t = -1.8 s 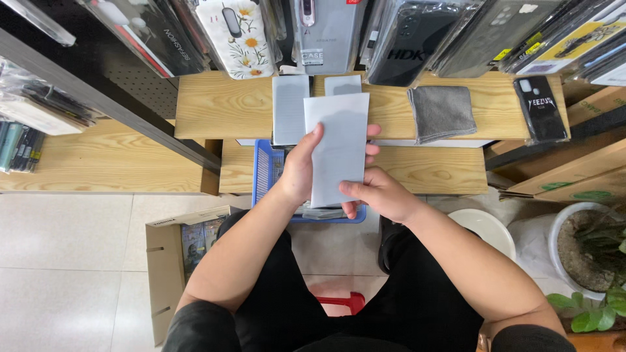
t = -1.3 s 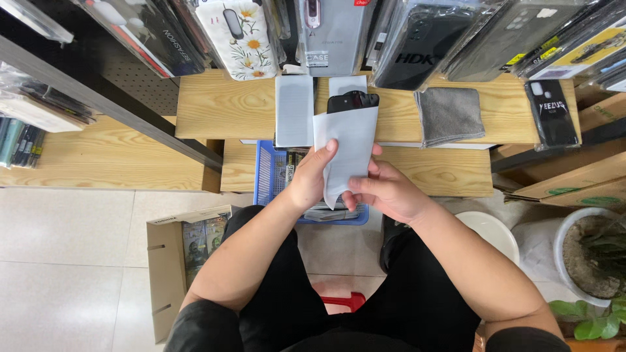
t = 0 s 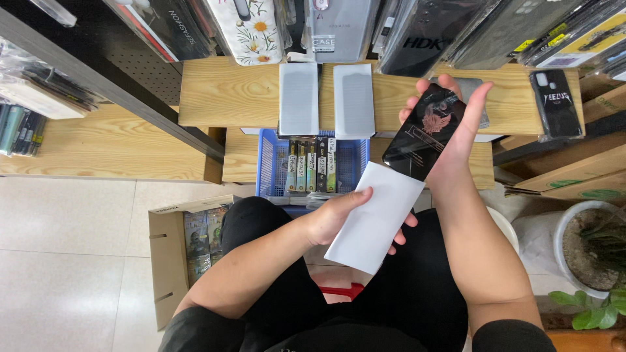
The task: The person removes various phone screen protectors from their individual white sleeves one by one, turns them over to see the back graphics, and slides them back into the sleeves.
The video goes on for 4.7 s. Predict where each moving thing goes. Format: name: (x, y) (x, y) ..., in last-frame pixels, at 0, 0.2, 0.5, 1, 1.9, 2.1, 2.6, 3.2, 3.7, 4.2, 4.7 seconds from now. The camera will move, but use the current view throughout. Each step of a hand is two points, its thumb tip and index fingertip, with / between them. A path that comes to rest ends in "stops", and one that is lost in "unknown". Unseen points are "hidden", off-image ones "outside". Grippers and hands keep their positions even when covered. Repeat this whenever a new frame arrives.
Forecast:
white paper sleeve: (375, 217) (372, 217) (375, 220) (346, 206) (337, 190) (336, 188) (317, 174) (325, 179) (329, 185) (320, 173) (335, 187)
black screen protector with eagle graphic: (423, 134) (413, 141) (430, 132) (363, 193) (347, 183) (345, 181) (323, 167) (331, 174) (338, 183) (324, 163) (344, 186)
left hand: (370, 184)/(414, 211) (363, 169)/(414, 205) (372, 187)/(410, 202) (345, 156)/(394, 178) (325, 150)/(366, 154) (324, 149)/(362, 148) (296, 135)/(339, 136) (308, 144)/(348, 145) (318, 151)/(360, 154) (299, 139)/(344, 144) (324, 151)/(368, 172)
right hand: (486, 87)/(441, 76) (471, 96)/(423, 90) (493, 91)/(450, 82) (408, 123)/(370, 128) (371, 170)/(360, 126) (363, 179)/(348, 135) (333, 247)/(307, 200) (348, 223)/(320, 183) (374, 181)/(357, 135) (335, 245)/(302, 215) (364, 194)/(335, 158)

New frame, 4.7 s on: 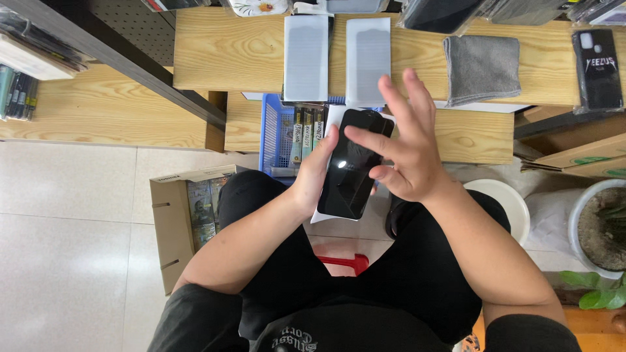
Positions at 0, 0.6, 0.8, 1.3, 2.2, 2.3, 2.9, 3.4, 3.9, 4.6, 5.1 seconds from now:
white paper sleeve: (344, 164) (327, 147) (327, 149) (340, 168) (343, 168) (342, 166) (339, 161) (339, 158) (315, 135) (300, 128) (304, 132)
black screen protector with eagle graphic: (354, 163) (334, 140) (335, 136) (353, 164) (360, 169) (359, 167) (353, 155) (346, 153) (319, 129) (305, 118) (308, 120)
left hand: (333, 123)/(383, 148) (302, 108)/(359, 122) (299, 109)/(355, 115) (340, 129)/(378, 125) (352, 140)/(376, 122) (348, 140)/(376, 124) (328, 127)/(376, 130) (322, 114)/(372, 125) (290, 101)/(339, 96) (266, 91)/(286, 66) (268, 96)/(289, 73)
right hand: (378, 174)/(346, 131) (337, 242)/(304, 199) (338, 229)/(303, 189) (367, 190)/(335, 142) (371, 175)/(360, 118) (375, 172)/(361, 114) (383, 151)/(378, 94) (379, 160)/(373, 98) (361, 194)/(342, 136) (351, 225)/(326, 171) (362, 211)/(332, 164)

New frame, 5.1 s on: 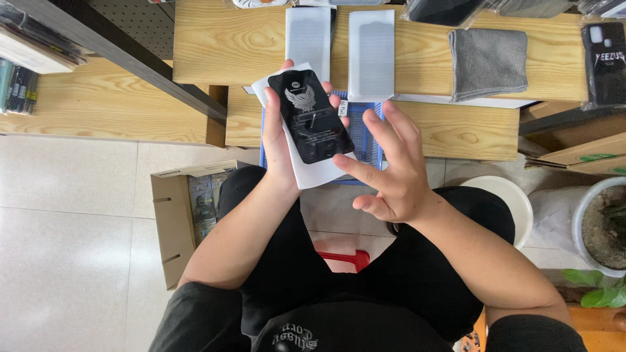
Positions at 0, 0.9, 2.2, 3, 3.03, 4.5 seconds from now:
white paper sleeve: (305, 127) (300, 127) (353, 157) (334, 131) (332, 131) (342, 128)
black screen protector with eagle graphic: (310, 115) (311, 121) (371, 157) (409, 129) (411, 129) (414, 130)
left hand: (268, 90)/(290, 66) (278, 100)/(284, 63) (391, 177)/(383, 100) (336, 132)/(340, 80) (335, 132)/(340, 80) (331, 111)/(345, 124)
right hand: (364, 209)/(334, 160) (360, 227)/(326, 179) (400, 178)/(381, 116) (455, 102)/(385, 100) (459, 102)/(387, 100) (469, 102)/(382, 106)

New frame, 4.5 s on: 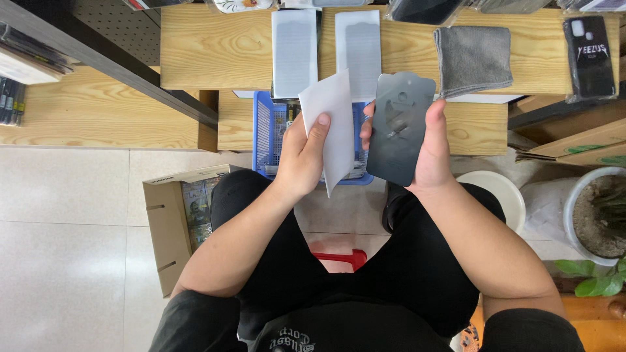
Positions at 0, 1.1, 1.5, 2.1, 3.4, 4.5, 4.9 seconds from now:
white paper sleeve: (330, 129) (339, 131) (345, 127) (352, 126) (353, 153) (353, 152) (348, 165)
black screen protector with eagle graphic: (399, 128) (400, 128) (420, 113) (446, 99) hidden hidden hidden
left hand: (317, 112)/(332, 125) (336, 114)/(332, 126) (337, 124)/(330, 137) (343, 126)/(346, 124) (358, 137)/(360, 131) (347, 127)/(340, 129) (352, 126)/(349, 135)
right hand: (450, 99)/(368, 106) (431, 124)/(399, 75) (445, 125)/(464, 50) (493, 92)/(492, 54) (361, 133)/(372, 123) (346, 129)/(342, 149) (368, 122)/(371, 142)

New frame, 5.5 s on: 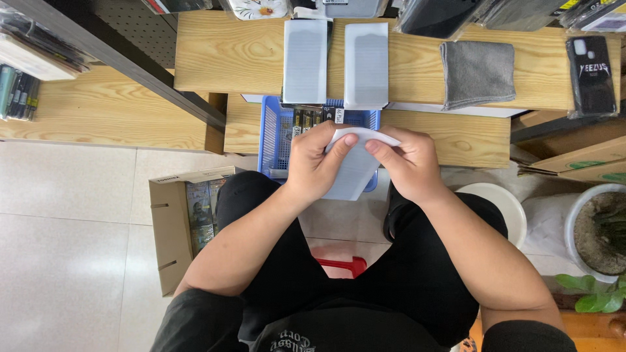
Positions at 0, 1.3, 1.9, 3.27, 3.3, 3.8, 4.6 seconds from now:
white paper sleeve: (356, 161) (361, 143) (330, 107) (310, 55) (309, 55) (304, 54) (303, 58)
white paper sleeve: (366, 66) (366, 66) (366, 66) (379, 65) (379, 64) (365, 98) (348, 122)
left hand: (352, 134)/(354, 141) (366, 132)/(360, 135) (322, 97)/(306, 71) (334, 73)/(304, 48) (335, 72)/(304, 48) (329, 69)/(300, 46) (333, 91)/(390, 99)
right hand: (368, 139)/(371, 156) (363, 132)/(355, 143) (337, 123)/(332, 124) (377, 80)/(380, 80) (381, 78)/(379, 81) (375, 118)/(374, 125) (340, 161)/(342, 175)

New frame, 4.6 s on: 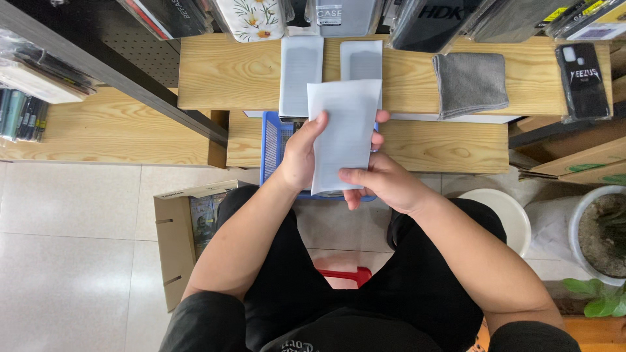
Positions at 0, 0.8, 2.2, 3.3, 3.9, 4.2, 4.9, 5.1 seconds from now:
white paper sleeve: (343, 136) (355, 171) (367, 210) (335, 177) (318, 161) (306, 153) (325, 170) (318, 162)
black screen protector with eagle graphic: hidden (374, 123) (382, 165) (344, 174) (325, 162) (314, 154) (337, 171) (325, 162)
left hand: (328, 107)/(383, 112) (349, 148)/(385, 159) (356, 157)/(411, 175) (321, 134)/(371, 144) (291, 129)/(343, 126) (280, 123)/(336, 120) (311, 140)/(356, 133) (296, 133)/(341, 131)
right hand: (338, 172)/(341, 185) (408, 126)/(396, 124) (421, 103)/(393, 111) (365, 166)/(352, 119) (331, 229)/(306, 181) (323, 256)/(292, 212) (350, 197)/(327, 146) (331, 234)/(302, 187)

